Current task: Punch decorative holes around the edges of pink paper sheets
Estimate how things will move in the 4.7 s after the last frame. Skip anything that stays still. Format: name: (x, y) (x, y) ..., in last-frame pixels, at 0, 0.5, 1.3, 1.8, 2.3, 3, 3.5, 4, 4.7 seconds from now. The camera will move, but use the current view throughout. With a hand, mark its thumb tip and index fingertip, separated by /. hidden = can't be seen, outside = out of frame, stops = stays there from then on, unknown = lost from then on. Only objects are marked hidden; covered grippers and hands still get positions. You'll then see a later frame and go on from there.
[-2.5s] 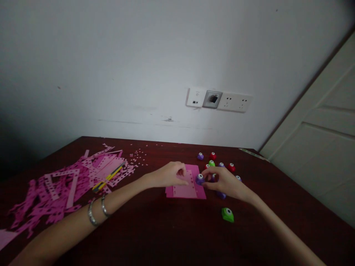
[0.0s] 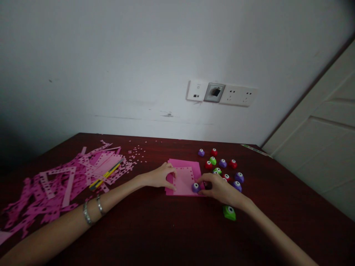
purple craft punch: (196, 188) (196, 188) (196, 189) (197, 189) (196, 189) (195, 188) (199, 186) (238, 188) (248, 205)
left hand: (176, 191)/(177, 180) (180, 173)/(177, 171) (201, 186)/(191, 189) (198, 187)/(191, 192) (193, 181)/(188, 182) (178, 189)/(178, 180) (179, 189)/(178, 180) (178, 189)/(177, 180) (178, 176)/(177, 176)
right hand: (200, 192)/(196, 185) (201, 185)/(200, 182) (194, 186)/(205, 195) (194, 189)/(200, 194) (196, 184)/(207, 193) (200, 192)/(196, 183) (205, 189)/(200, 186) (239, 185)/(237, 182) (249, 197)/(244, 193)

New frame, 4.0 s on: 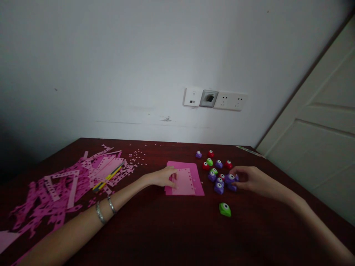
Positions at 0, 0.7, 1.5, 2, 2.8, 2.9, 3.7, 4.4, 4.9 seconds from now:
purple craft punch: (232, 186) (240, 201) stops
light pink paper with punched edges: (183, 182) (182, 182) (182, 181) (185, 173) (192, 165) (191, 165) (193, 164) (186, 167) (187, 169)
left hand: (177, 189)/(176, 181) (177, 177)/(176, 177) (174, 174)/(174, 170) (178, 162)/(176, 161) (182, 166)/(182, 168) (182, 166)/(183, 168) (181, 167)/(181, 169) (188, 164)/(188, 166) (188, 164)/(188, 165)
right hand: (233, 183)/(231, 181) (242, 194)/(239, 191) (199, 170)/(198, 174) (196, 165)/(192, 161) (198, 155)/(199, 157) (198, 155)/(198, 158) (199, 154)/(198, 155) (189, 163)/(184, 167) (190, 163)/(185, 168)

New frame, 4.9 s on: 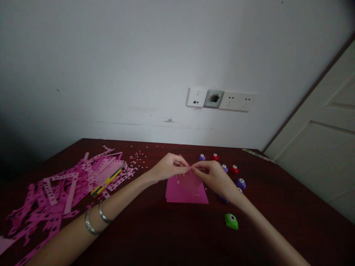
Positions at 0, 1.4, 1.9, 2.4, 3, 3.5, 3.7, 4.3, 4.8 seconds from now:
light pink paper with punched edges: (190, 176) (187, 180) (184, 187) (171, 187) (183, 188) (184, 189) (186, 190) (185, 196) (200, 190)
left hand: (191, 170)/(191, 171) (142, 168)/(143, 165) (184, 173)/(187, 165) (175, 175)/(184, 163) (179, 161)/(179, 159) (194, 183)/(193, 183) (193, 185)/(192, 185) (178, 178)/(178, 180) (138, 159)/(137, 158)
right hand: (193, 169)/(188, 175) (194, 172)/(190, 174) (194, 170)/(191, 176) (191, 186)/(192, 191) (192, 181)/(193, 187) (191, 179)/(193, 187) (191, 182)/(192, 188) (193, 179)/(194, 186) (210, 167)/(213, 174)

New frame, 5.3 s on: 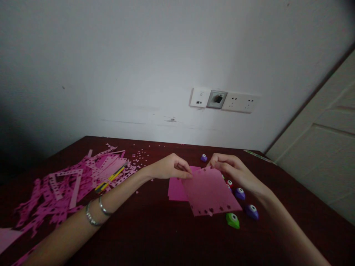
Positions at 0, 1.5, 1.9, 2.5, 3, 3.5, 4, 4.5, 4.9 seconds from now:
light pink paper with punched edges: (209, 191) (190, 169) (190, 171) (197, 190) (196, 190) (192, 184) (198, 187) (189, 167) (190, 164)
left hand: (193, 180)/(195, 177) (195, 167)/(194, 167) (195, 170)/(195, 171) (194, 177)/(196, 177) (195, 179)/(194, 178) (175, 177)/(175, 180) (169, 156)/(172, 149) (185, 159)/(184, 160) (185, 156)/(184, 158)
right hand: (213, 165)/(216, 172) (199, 174)/(193, 173) (199, 172)/(193, 174) (200, 176)/(197, 182) (199, 176)/(196, 183) (199, 172)/(197, 179) (200, 170)/(194, 172) (205, 161)/(197, 163) (205, 163)/(201, 165)

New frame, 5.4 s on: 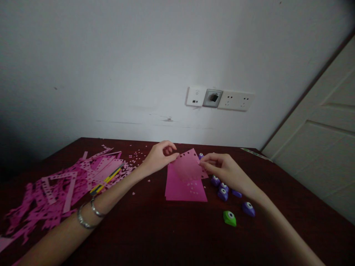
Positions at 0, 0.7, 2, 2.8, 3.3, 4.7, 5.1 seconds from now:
light pink paper with punched edges: (190, 167) (190, 172) (190, 172) (191, 163) (184, 156) (192, 228) (192, 228)
left hand: (179, 155)/(177, 151) (192, 175)/(191, 174) (137, 151)/(133, 152) (177, 160)/(176, 161) (170, 151)/(171, 152) (178, 174)/(176, 167) (177, 174)/(174, 168)
right hand: (200, 165)/(199, 168) (195, 172)/(191, 178) (202, 169)/(200, 170) (207, 154)/(203, 146) (199, 159)/(198, 157) (210, 210)/(207, 213) (202, 195)/(200, 199)

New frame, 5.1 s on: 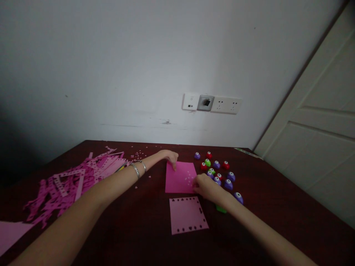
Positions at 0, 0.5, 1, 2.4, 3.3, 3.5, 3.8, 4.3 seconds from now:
dark pink paper stack: (182, 177) (181, 177) (181, 176) (118, 139) (184, 161) (184, 162) (183, 161) (179, 173)
left hand: (175, 171)/(172, 165) (176, 168)/(175, 166) (175, 168)/(175, 166) (117, 130)/(118, 128) (175, 160)/(175, 154) (175, 160)/(175, 155) (172, 157)/(175, 154) (169, 173)/(170, 162)
right hand: (197, 188)/(196, 192) (198, 187)/(196, 191) (197, 187)/(195, 189) (182, 171)/(180, 162) (190, 164)/(190, 159) (192, 167)/(190, 160) (192, 165)/(190, 158) (188, 175)/(189, 164)

